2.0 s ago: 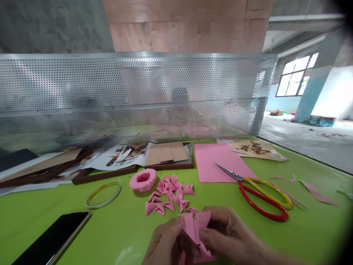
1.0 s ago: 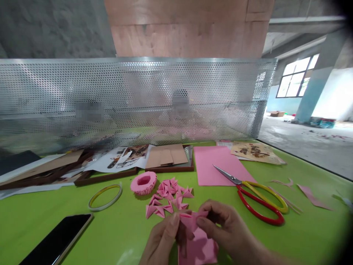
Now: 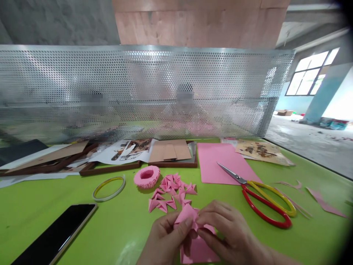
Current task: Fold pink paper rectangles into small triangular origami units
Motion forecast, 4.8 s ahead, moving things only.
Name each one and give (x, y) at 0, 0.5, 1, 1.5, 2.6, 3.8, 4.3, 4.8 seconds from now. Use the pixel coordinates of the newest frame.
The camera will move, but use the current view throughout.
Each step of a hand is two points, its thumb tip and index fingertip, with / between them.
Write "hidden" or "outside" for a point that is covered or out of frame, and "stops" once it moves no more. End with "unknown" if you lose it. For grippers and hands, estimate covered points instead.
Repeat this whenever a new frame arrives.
small folded pink paper: (188, 217) (186, 217) (186, 217) (185, 217) (189, 225) (195, 219) (196, 222) (192, 220)
left hand: (196, 216)/(196, 229) (192, 213)/(195, 230) (193, 217)/(195, 239) (195, 219)/(197, 243) unknown
right hand: (200, 229)/(195, 228) (198, 234)/(194, 229) (204, 231)/(200, 236) (199, 229)/(199, 235) (198, 229)/(199, 229) (203, 225)/(210, 231) (203, 224)/(213, 232) (206, 215)/(206, 216)

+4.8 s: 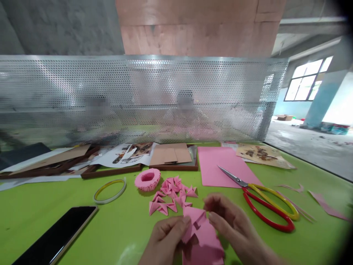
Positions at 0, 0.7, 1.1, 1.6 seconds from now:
right hand: (207, 215)/(207, 217) (214, 220)/(203, 219) (210, 229)/(203, 231) (211, 233)/(205, 239)

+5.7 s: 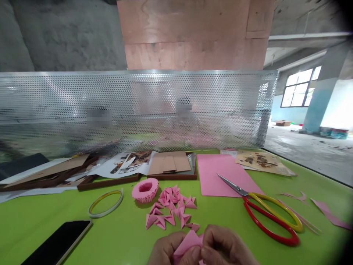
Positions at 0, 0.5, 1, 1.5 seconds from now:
small folded pink paper: hidden (192, 243) (195, 214) (193, 227)

